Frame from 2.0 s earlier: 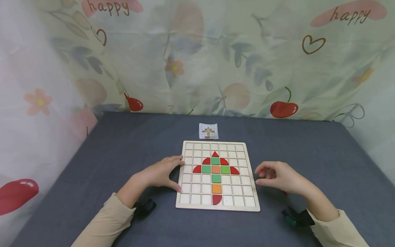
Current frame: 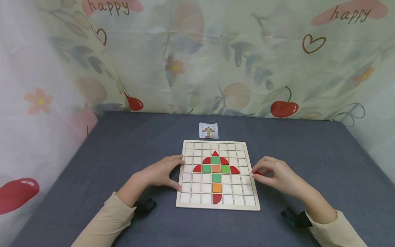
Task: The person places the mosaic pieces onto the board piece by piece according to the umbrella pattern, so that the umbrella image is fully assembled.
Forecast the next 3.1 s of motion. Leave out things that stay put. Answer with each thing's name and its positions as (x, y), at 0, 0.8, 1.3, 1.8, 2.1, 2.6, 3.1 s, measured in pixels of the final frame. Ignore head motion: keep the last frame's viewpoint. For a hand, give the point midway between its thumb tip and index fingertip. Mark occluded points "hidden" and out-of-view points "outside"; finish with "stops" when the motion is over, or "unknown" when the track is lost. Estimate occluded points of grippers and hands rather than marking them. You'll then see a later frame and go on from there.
red quarter-circle mosaic piece: (257, 174) (234, 180) (220, 186) (210, 195) (207, 197) stops
right hand: (250, 174) (227, 180) (215, 186) (208, 195) (205, 196) stops

